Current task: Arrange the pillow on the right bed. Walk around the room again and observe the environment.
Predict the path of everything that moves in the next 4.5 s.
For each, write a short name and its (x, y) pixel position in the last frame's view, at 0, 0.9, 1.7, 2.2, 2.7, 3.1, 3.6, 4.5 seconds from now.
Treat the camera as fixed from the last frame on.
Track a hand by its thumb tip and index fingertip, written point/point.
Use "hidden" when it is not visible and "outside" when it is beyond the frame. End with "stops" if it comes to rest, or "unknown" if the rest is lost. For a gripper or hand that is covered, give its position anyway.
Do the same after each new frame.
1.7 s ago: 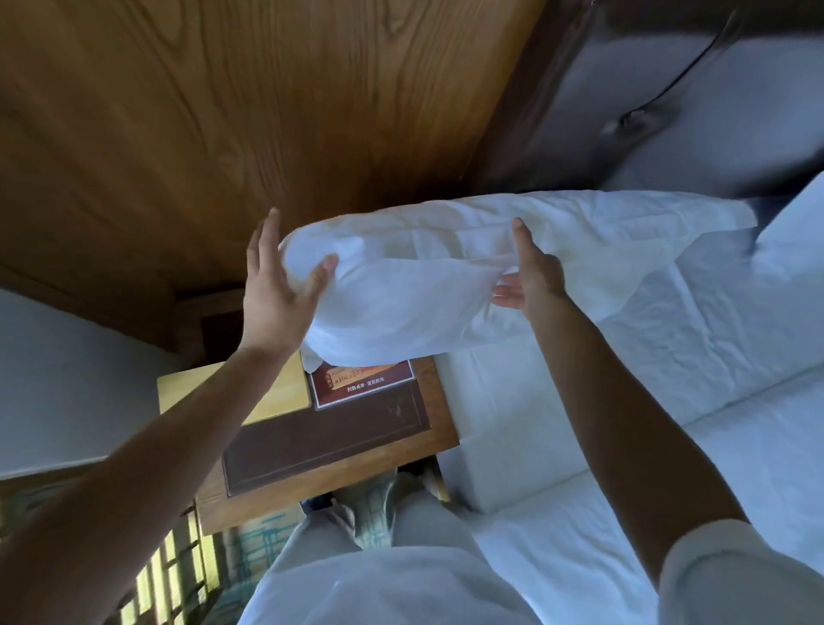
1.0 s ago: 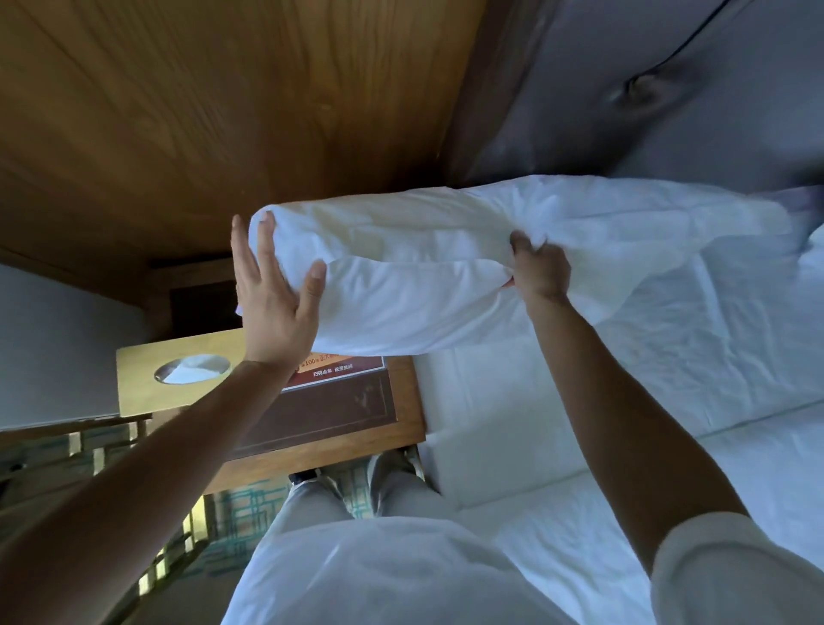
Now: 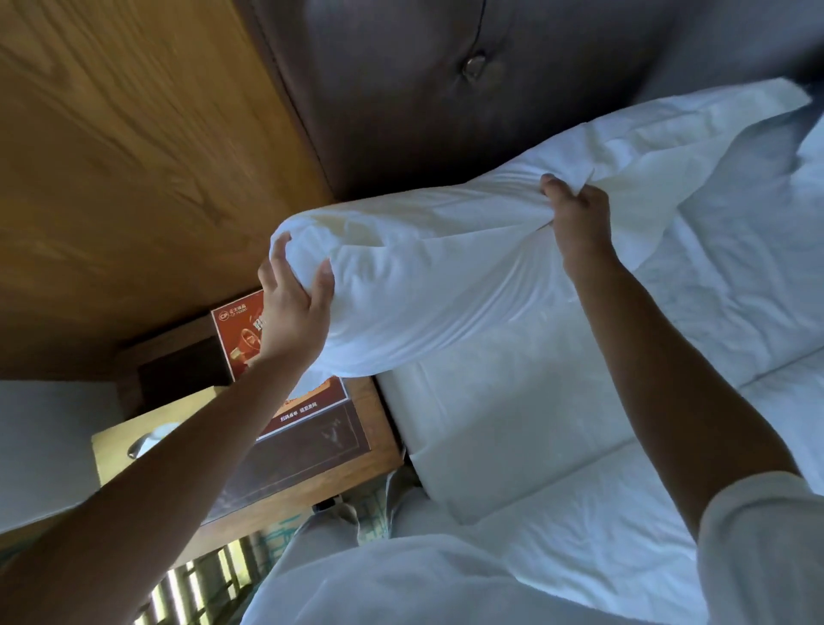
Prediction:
white pillow: (509, 245) (562, 228) (482, 321) (482, 321) (482, 321) (482, 321) hidden hidden
left hand: (325, 261)/(288, 230) (384, 235)/(355, 198) (57, 80)/outside unknown
right hand: (543, 180)/(545, 204) (604, 180)/(596, 201) unknown

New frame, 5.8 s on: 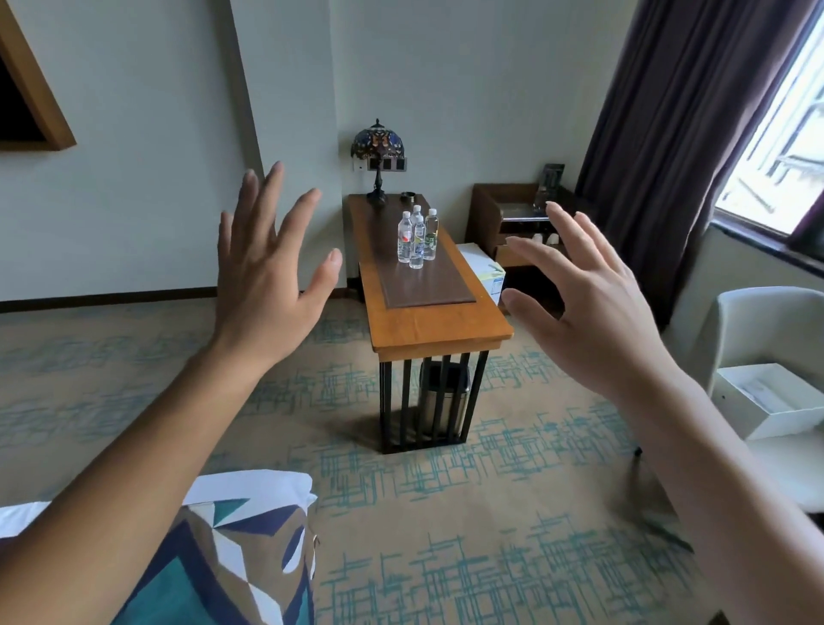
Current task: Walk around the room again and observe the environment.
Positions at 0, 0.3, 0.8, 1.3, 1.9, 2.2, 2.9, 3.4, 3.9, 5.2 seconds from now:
left hand: (330, 253)/(310, 197) (345, 213)/(331, 172) (333, 170)/(324, 140) (284, 161)/(276, 137) (220, 157)/(206, 136) (176, 161)/(158, 142) outside outside outside outside
right hand: (510, 290)/(513, 236) (481, 234)/(485, 193) (429, 180)/(432, 152) (370, 163)/(373, 142) (315, 149)/(313, 130) (273, 140)/(270, 123) (84, 115)/(71, 96) (4, 104)/outside outside outside

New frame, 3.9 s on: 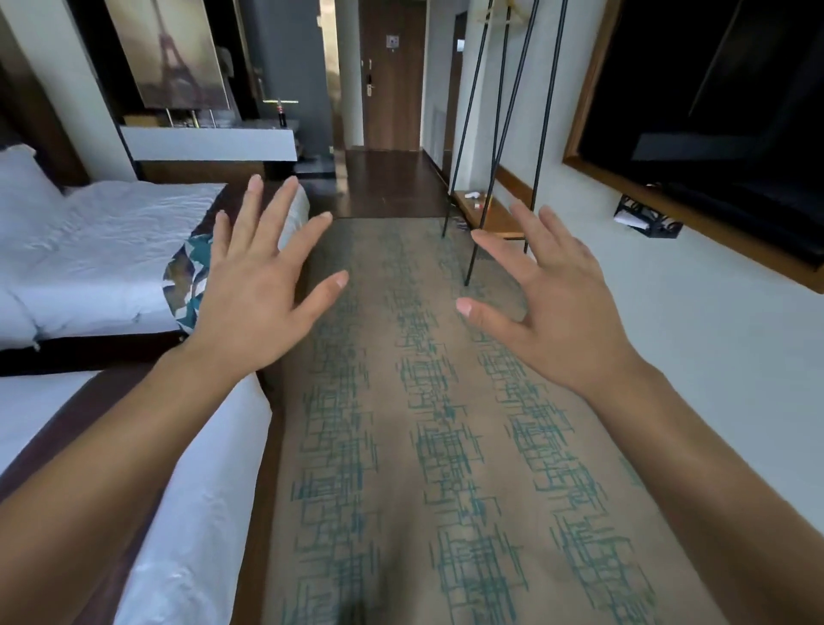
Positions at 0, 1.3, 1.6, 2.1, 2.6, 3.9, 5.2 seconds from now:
left hand: (337, 272)/(323, 219) (237, 143)/(222, 121) (209, 128)/(193, 109) (186, 119)/(170, 104) (197, 111)/(181, 98) (8, 128)/outside outside
right hand: (464, 301)/(478, 234) (289, 134)/(291, 115) (260, 124)/(263, 106) (246, 115)/(249, 97) (250, 109)/(247, 94) (48, 110)/(30, 97) outside

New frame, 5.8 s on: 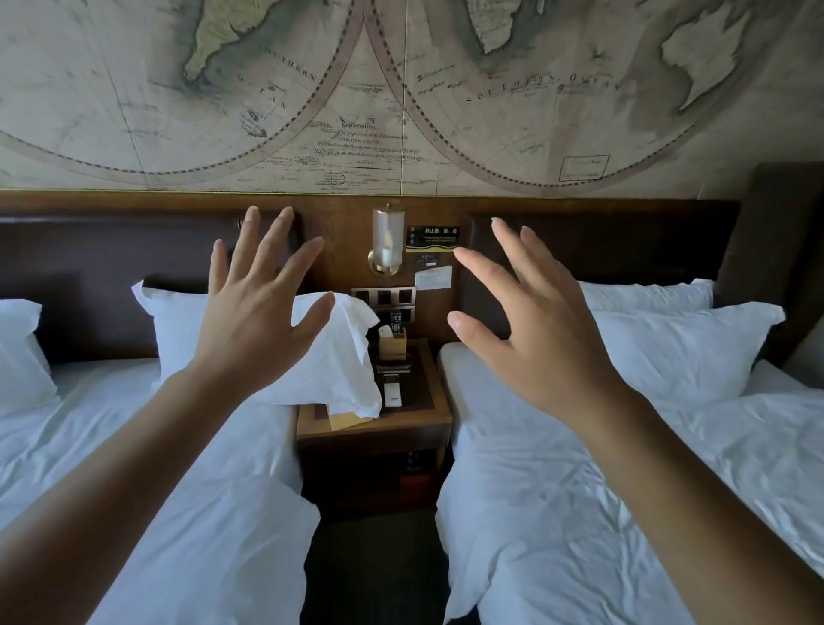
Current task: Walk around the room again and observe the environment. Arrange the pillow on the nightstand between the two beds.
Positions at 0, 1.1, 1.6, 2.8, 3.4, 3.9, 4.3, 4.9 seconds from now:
white pillow: (277, 354) (277, 354) (277, 354) (277, 354) (262, 356) (251, 356) (247, 353) (252, 364)
left hand: (327, 296)/(315, 244) (299, 223)/(288, 200) (288, 214)/(275, 195) (284, 280)/(279, 279) (263, 306)/(256, 309) (256, 302)/(239, 332) (238, 314)/(237, 321) (238, 308)/(239, 313)
right hand: (458, 309)/(463, 250) (375, 221)/(376, 198) (356, 209)/(356, 190) (315, 274)/(323, 258) (316, 314)/(325, 303) (324, 317)/(323, 318) (332, 305)/(329, 307) (328, 282)/(333, 274)

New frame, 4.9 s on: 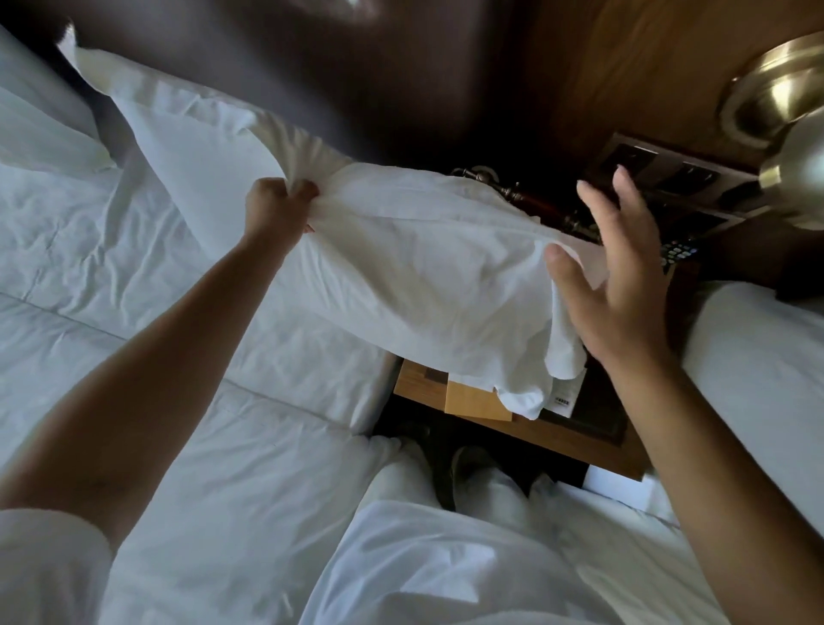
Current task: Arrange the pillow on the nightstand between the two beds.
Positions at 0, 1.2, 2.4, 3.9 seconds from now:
white pillow: (348, 245) (320, 204) (149, 140) (180, 144)
left hand: (307, 186)/(304, 212) (277, 114)/(265, 138) (60, 32)/(64, 69) (93, 79)/(106, 105)
right hand: (553, 246)/(584, 189) (454, 240)/(485, 206) (263, 152)/(276, 109) (315, 99)/(322, 109)

